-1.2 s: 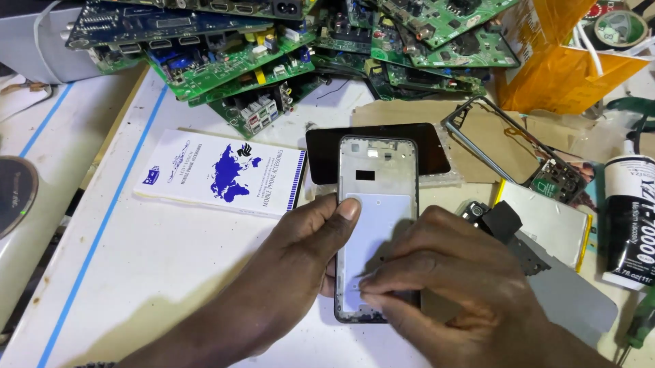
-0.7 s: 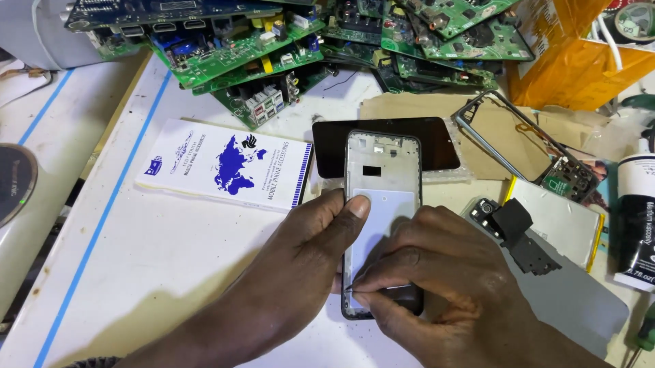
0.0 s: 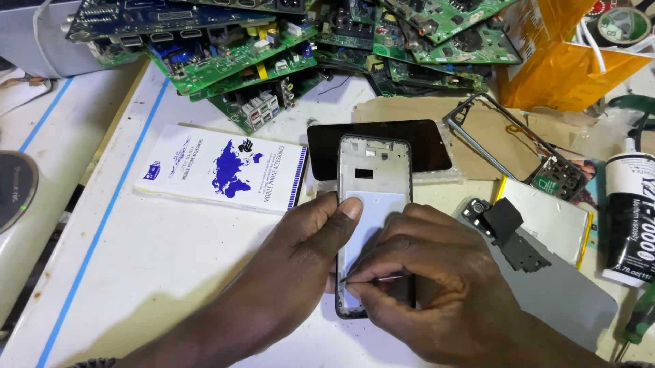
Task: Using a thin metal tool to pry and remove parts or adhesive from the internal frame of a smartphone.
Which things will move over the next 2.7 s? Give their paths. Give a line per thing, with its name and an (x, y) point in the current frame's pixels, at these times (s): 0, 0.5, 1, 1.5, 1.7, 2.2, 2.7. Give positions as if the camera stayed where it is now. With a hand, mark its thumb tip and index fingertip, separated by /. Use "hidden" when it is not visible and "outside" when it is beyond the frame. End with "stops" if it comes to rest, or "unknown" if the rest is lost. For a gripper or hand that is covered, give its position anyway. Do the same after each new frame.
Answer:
smartphone internal frame: (375, 226) (379, 223) (387, 215) (386, 216) (391, 215) (404, 223) (421, 248)
thin metal pry tool: (368, 280) (368, 271) (384, 261) (387, 268) (384, 257) (391, 233) (488, 169)
left hand: (360, 198)/(380, 234) (361, 197)/(376, 235) (350, 307)/(401, 200) (367, 302)/(393, 202) (365, 300)/(400, 207) (372, 305)/(386, 200) (409, 306)/(425, 226)
right hand: (339, 282)/(352, 281) (343, 271)/(352, 272) (356, 266)/(362, 262) (355, 271)/(364, 268) (362, 256)/(364, 253) (374, 229)/(377, 222) (480, 176)/(474, 160)

